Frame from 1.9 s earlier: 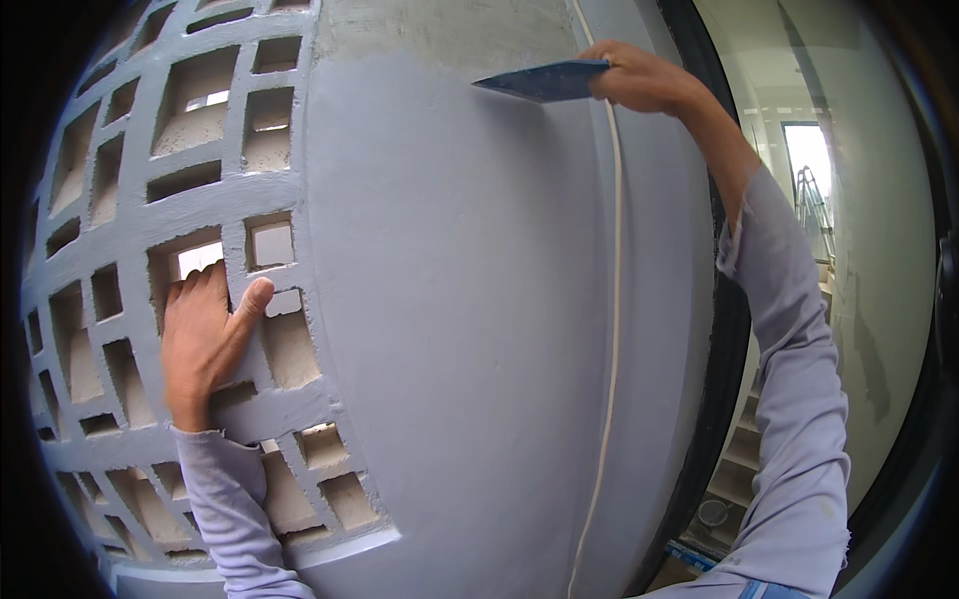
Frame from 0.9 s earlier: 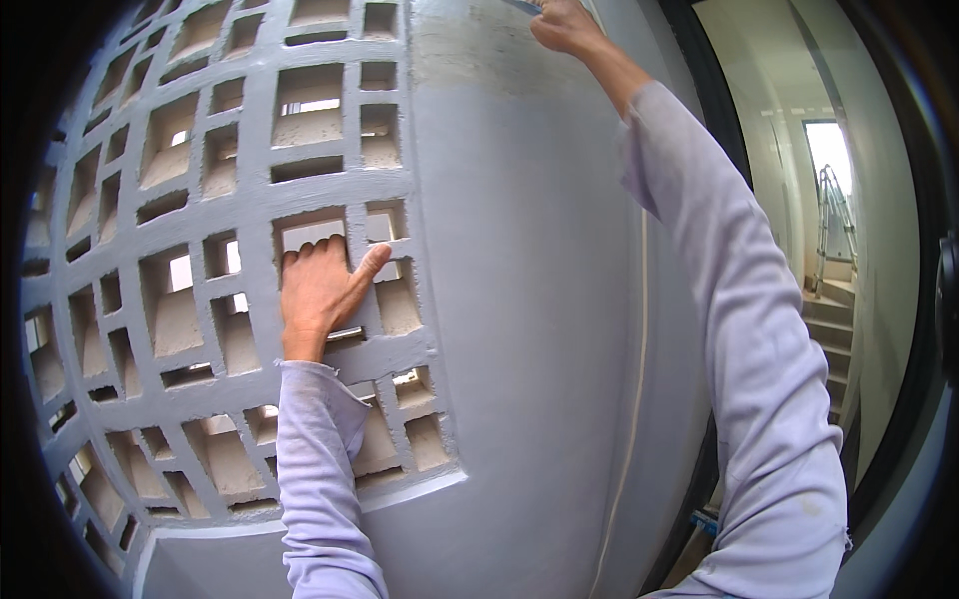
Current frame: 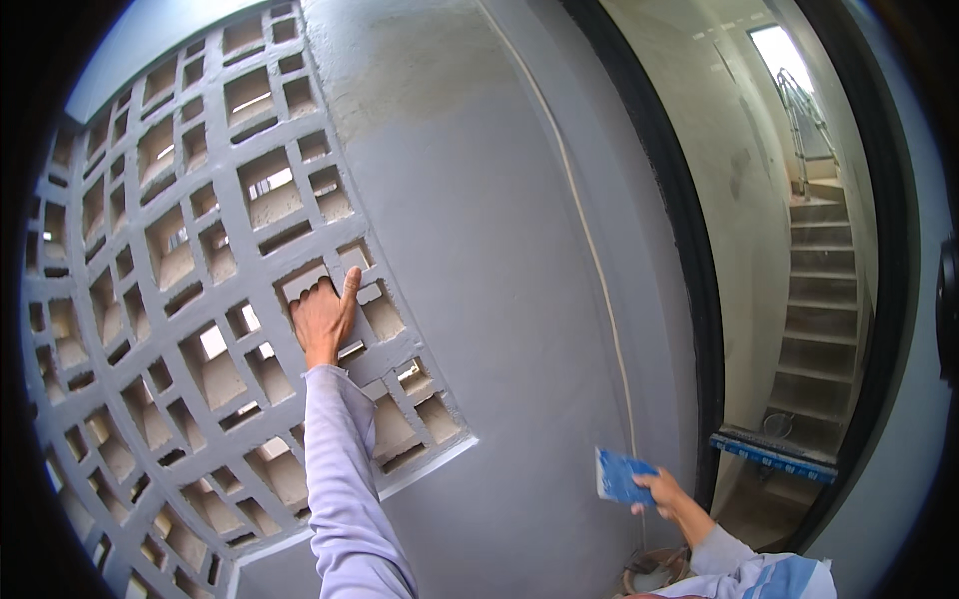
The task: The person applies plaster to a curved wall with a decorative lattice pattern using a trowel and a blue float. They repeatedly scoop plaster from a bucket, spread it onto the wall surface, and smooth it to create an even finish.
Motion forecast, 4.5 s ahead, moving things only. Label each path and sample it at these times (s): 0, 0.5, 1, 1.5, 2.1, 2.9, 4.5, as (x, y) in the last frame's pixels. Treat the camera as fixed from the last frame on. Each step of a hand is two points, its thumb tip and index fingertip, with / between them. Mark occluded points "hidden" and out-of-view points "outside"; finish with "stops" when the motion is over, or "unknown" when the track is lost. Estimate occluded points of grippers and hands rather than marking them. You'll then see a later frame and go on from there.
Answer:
blue plastic float: (623, 478) (613, 563) (623, 567) (614, 595) (642, 598) outside outside
left hand: (354, 275)/(325, 297) (348, 278)/(321, 297) (336, 280)/(309, 299) (340, 277)/(312, 287) outside outside outside
right hand: (631, 479)/(627, 480) (622, 560)/(620, 558) (630, 563)/(628, 563) (620, 582)/(620, 585) (656, 582)/(657, 586) outside outside

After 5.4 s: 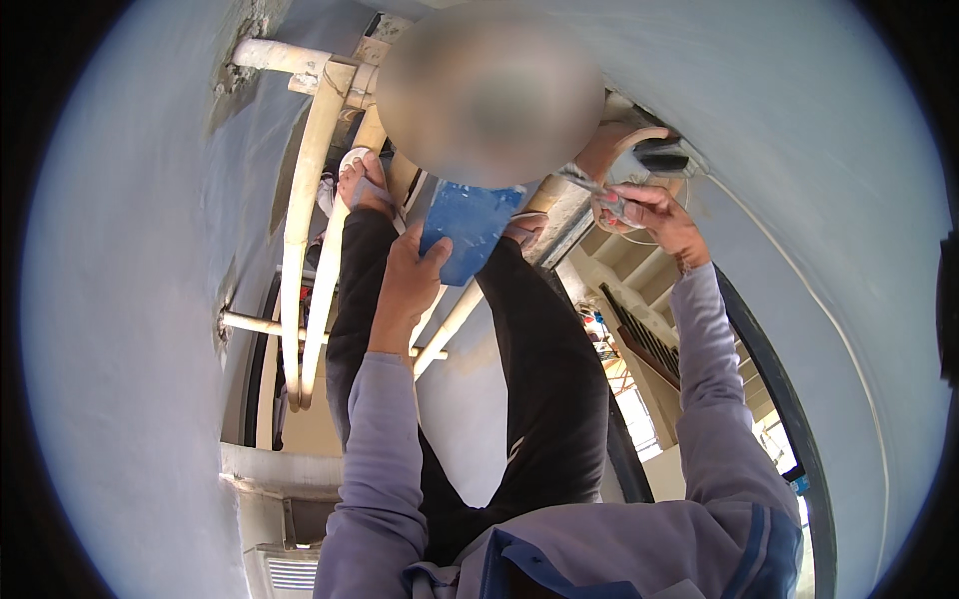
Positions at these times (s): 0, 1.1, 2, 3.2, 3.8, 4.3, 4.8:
blue plastic float: (469, 228) (509, 250) (530, 280) (499, 216) (514, 244) (466, 212) (659, 401)
metal trowel with red handle: (596, 192) (632, 225) (617, 249) (629, 249) (632, 202) (526, 148) hidden
left hand: (449, 242)/(449, 228) (479, 261)/(485, 240) (499, 288)/(505, 265) (472, 235)/(472, 211) (477, 261)/(481, 236) (445, 247)/(449, 219) (630, 464)/(635, 437)
right hand: (622, 205)/(605, 189) (673, 224)/(660, 198) (654, 220)/(638, 227) (670, 265)/(646, 258) (673, 197)/(659, 204) (540, 163)/(543, 149) (606, 467)/(598, 425)

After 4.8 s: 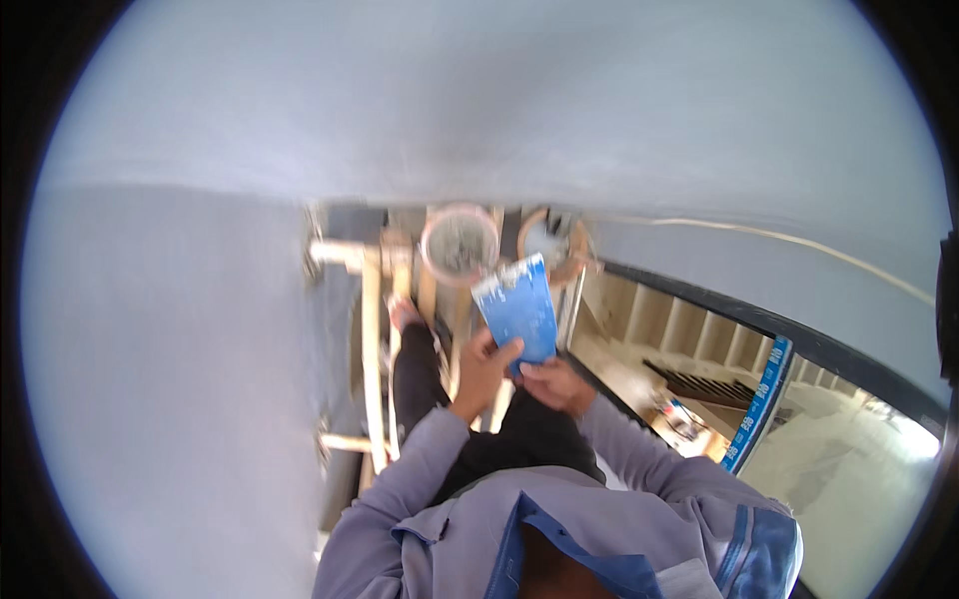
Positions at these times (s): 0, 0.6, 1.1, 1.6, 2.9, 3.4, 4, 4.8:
blue plastic float: (518, 310) (763, 321) (919, 417) hidden hidden hidden hidden hidden
right hand: (525, 366)/(510, 344) (764, 358)/(752, 319) (893, 471)/(903, 417) unknown

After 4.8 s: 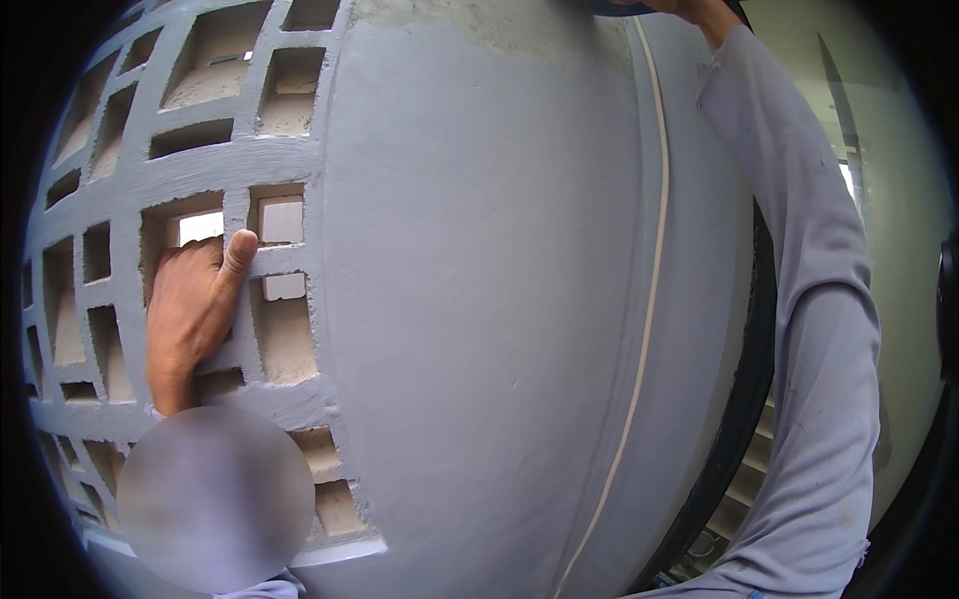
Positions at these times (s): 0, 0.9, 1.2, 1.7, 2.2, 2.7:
blue plastic float: (617, 7) outside outside outside outside outside
right hand: (619, 2)/outside outside outside outside outside outside

